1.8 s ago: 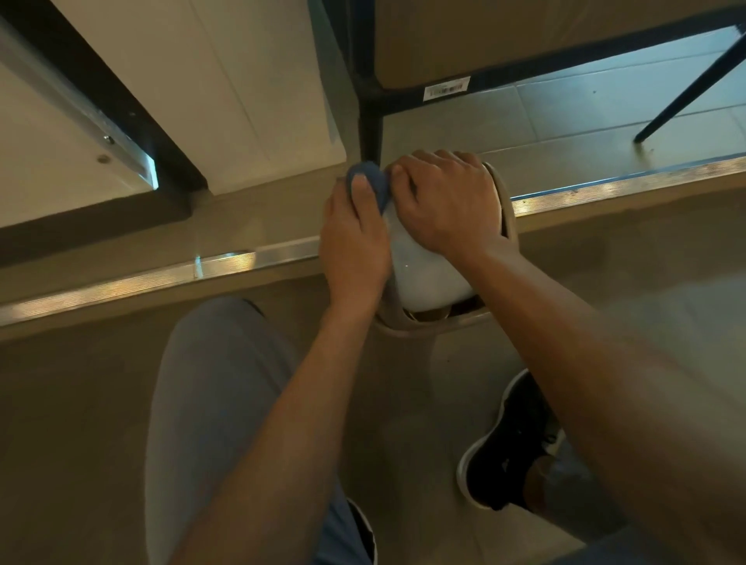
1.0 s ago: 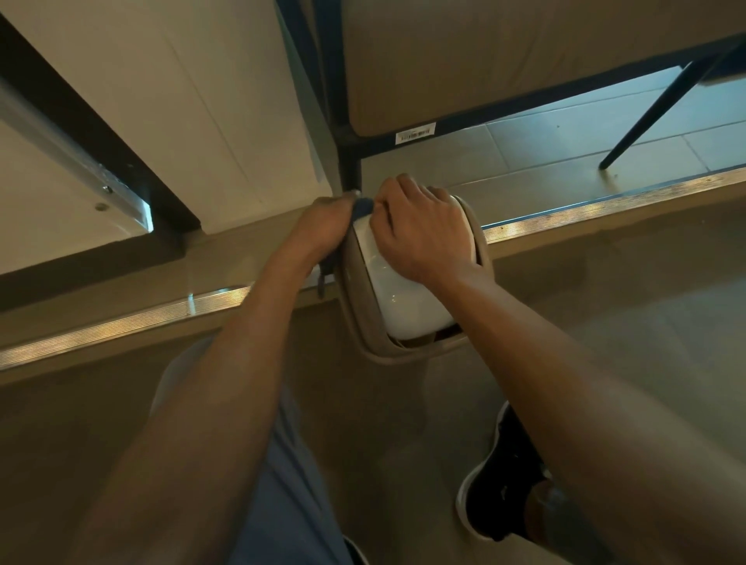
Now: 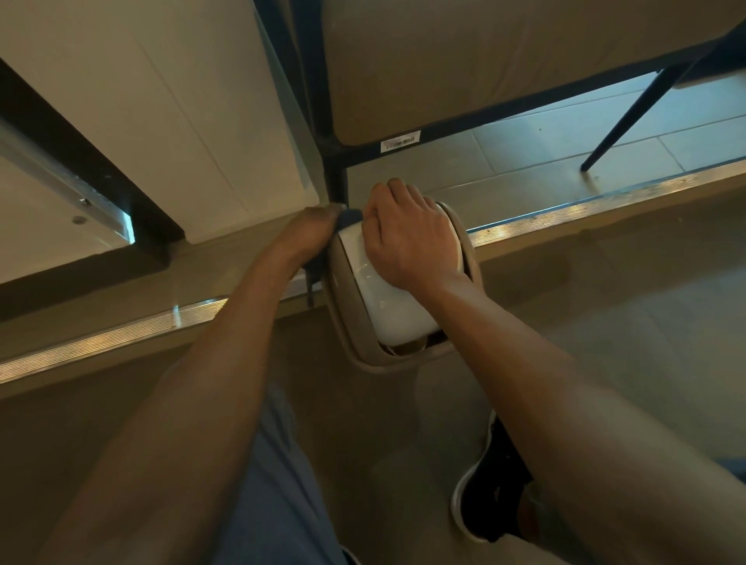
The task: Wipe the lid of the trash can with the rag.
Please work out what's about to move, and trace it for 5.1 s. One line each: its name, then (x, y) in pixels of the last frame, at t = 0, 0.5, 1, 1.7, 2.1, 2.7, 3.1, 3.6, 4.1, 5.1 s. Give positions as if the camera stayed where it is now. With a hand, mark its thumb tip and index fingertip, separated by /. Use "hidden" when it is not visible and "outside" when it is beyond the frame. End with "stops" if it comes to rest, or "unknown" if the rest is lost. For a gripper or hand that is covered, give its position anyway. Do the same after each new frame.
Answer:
blue rag: (346, 219) (342, 217) (335, 229) (339, 241) (339, 233) (336, 243) (340, 239) (361, 222) (381, 236) (378, 211)
small trash can with white swing lid: (401, 289) (395, 288) (402, 285) (407, 290) (405, 288) (406, 288) (408, 288) (408, 289) (416, 288) (416, 280)
left hand: (342, 204)/(339, 221) (340, 209)/(345, 218) (331, 231)/(335, 233) (321, 241)/(327, 228) (322, 227)/(334, 228) (321, 247)/(331, 239) (327, 238)/(336, 233) (347, 207)/(351, 208) (352, 216)/(336, 194) (365, 233)/(343, 203)
right hand: (371, 210)/(377, 209) (367, 211)/(372, 210) (375, 210)/(378, 210) (378, 211)/(378, 215) (378, 211)/(375, 216) (382, 215)/(375, 221) (386, 214)/(375, 219) (410, 211)/(392, 208) (383, 191)/(368, 193) (383, 184)/(396, 201)

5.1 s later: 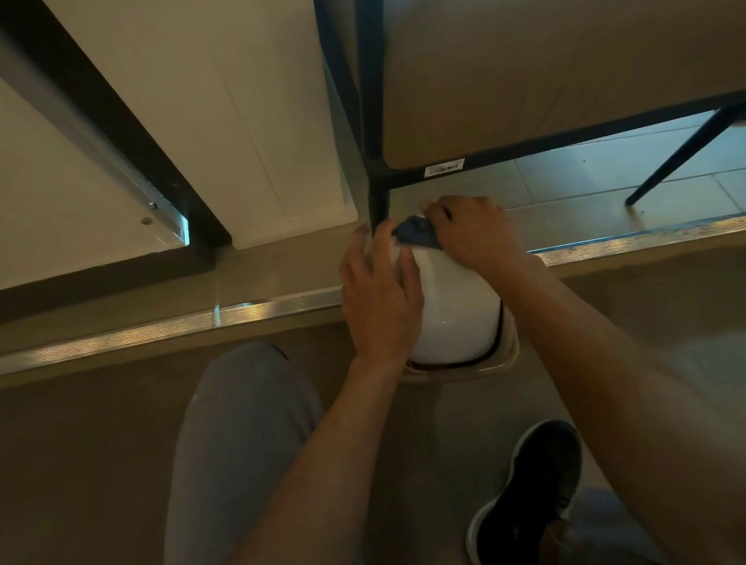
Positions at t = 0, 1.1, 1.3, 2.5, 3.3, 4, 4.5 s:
blue rag: (417, 232) (420, 227) (434, 225) (435, 230) (450, 237) (472, 231) (477, 239)
left hand: (404, 252)/(385, 222) (402, 241)/(399, 231) (402, 244)/(400, 228) (401, 246)/(400, 228) (402, 245)/(403, 229) (419, 238)/(430, 218) (416, 244)/(424, 227)
right hand: (424, 206)/(435, 223) (430, 216)/(426, 223) (443, 211)/(438, 225) (453, 210)/(458, 225) (466, 223)/(462, 230) (501, 216)/(488, 217) (506, 227)/(494, 230)

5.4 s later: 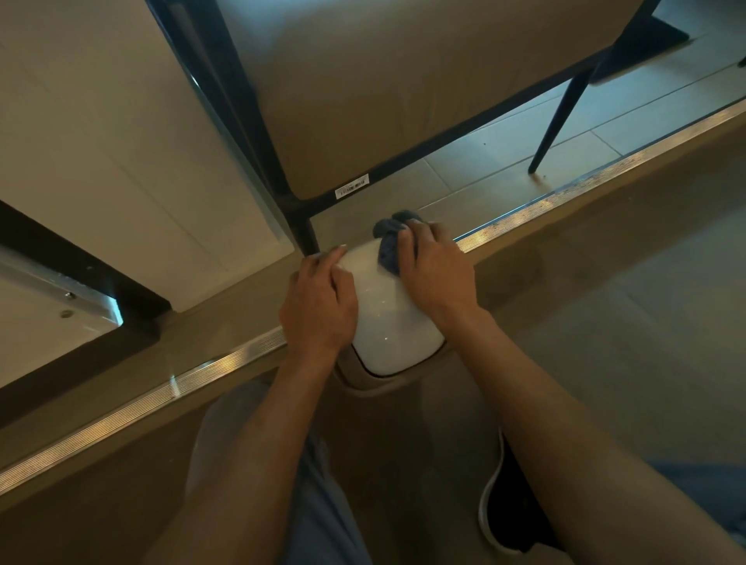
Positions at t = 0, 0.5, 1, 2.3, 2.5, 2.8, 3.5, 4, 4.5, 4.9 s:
blue rag: (393, 239) (423, 263) (405, 236) (406, 248) (423, 245) (444, 279) (433, 260) (381, 242) (413, 254) (413, 241)
left hand: (338, 265)/(340, 244) (339, 267)/(340, 244) (355, 266)/(355, 239) (346, 260)/(353, 240) (345, 259)/(351, 240) (343, 261)/(351, 241) stops
right hand: (406, 228)/(409, 222) (440, 259)/(436, 258) (413, 224)/(412, 228) (427, 248)/(431, 240) (449, 232)/(437, 255) (463, 286)/(450, 294) (437, 265)/(438, 267) (384, 243)/(391, 226) (425, 271)/(436, 244) (428, 224)/(431, 227)

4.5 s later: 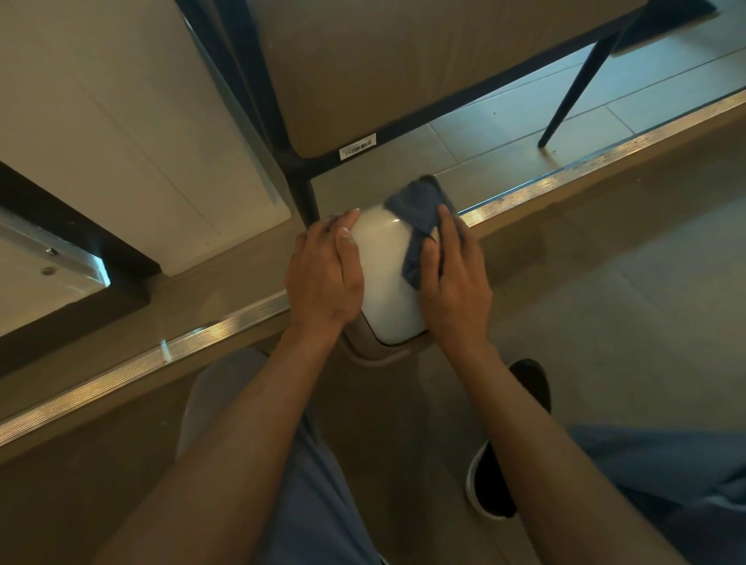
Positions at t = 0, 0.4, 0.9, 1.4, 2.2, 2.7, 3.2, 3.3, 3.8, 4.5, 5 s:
blue rag: (420, 222) (419, 210) (441, 225) (450, 241) (440, 230) (442, 221) (455, 240) (449, 242) (454, 245) (451, 260) (429, 213)
small trash can with white swing lid: (389, 277) (403, 273) (401, 271) (398, 269) (399, 268) (404, 269) (401, 274) (396, 273) (400, 272) stops
left hand: (340, 229)/(348, 209) (346, 229)/(350, 209) (347, 231)/(349, 209) (347, 232)/(349, 209) (355, 236)/(352, 211) (362, 231)/(354, 205) (378, 222)/(385, 189) (377, 223)/(383, 191) (373, 221)/(382, 189) (379, 224)/(383, 189) (379, 223)/(383, 191)
right hand: (432, 241)/(444, 213) (436, 192)/(438, 197) (469, 216)/(452, 232) (465, 252)/(460, 246) (457, 228)/(458, 222) (466, 204)/(451, 220) (431, 277)/(457, 249) (422, 283)/(451, 254) (429, 289)/(458, 258) (433, 303)/(447, 275) (444, 237)/(445, 207)

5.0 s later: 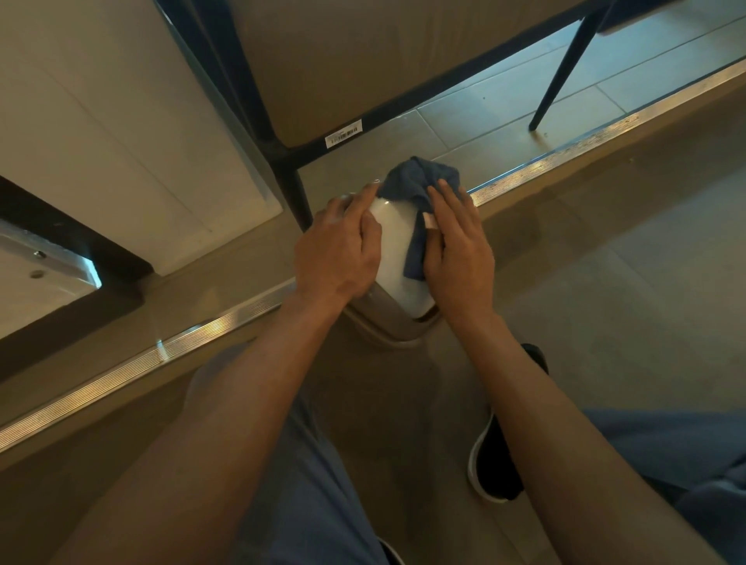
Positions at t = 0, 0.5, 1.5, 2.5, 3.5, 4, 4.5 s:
blue rag: (418, 198) (465, 234) (450, 302) (452, 297) (456, 338) (363, 259) (329, 283)
small trash can with white swing lid: (394, 256) (401, 253) (406, 253) (404, 254) (407, 256) (413, 320) (413, 320)
left hand: (368, 210)/(371, 177) (365, 210)/(366, 178) (364, 213)/(362, 181) (362, 215)/(359, 183) (362, 217)/(361, 190) (311, 251)/(325, 214) (320, 285)/(298, 266)
right hand: (435, 222)/(435, 191) (466, 249)/(472, 239) (459, 290)/(470, 293) (453, 283)/(473, 286) (479, 299)/(473, 311) (342, 206)/(337, 214) (344, 195)/(344, 204)

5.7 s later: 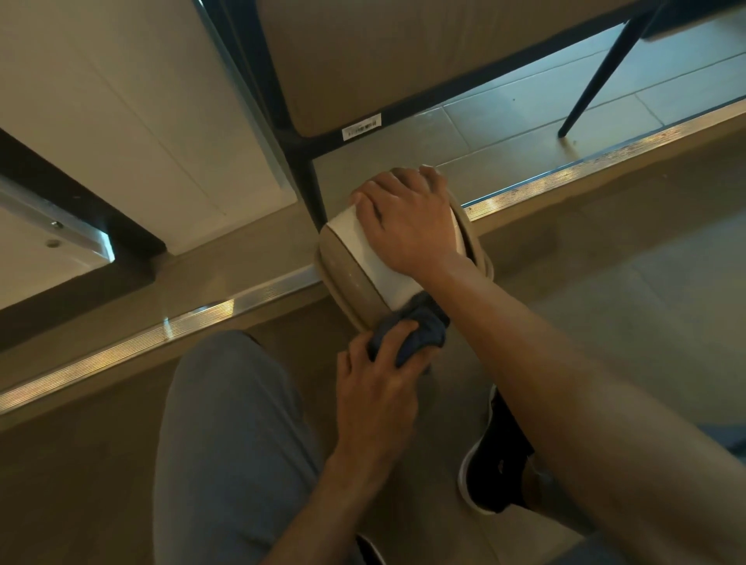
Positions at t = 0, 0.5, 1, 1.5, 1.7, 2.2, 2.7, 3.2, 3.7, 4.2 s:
blue rag: (414, 327) (337, 302) (352, 308) (336, 262) (331, 208) (326, 221) (330, 248) (344, 275) (319, 213) (338, 200)
left hand: (407, 369)/(428, 343) (345, 315)/(326, 285) (358, 330)/(348, 296) (355, 285)/(348, 254) (323, 205)/(330, 188) (331, 240)/(329, 215) (349, 278)/(347, 249) (364, 306)/(365, 277) (321, 234)/(324, 213) (321, 196)/(345, 193)

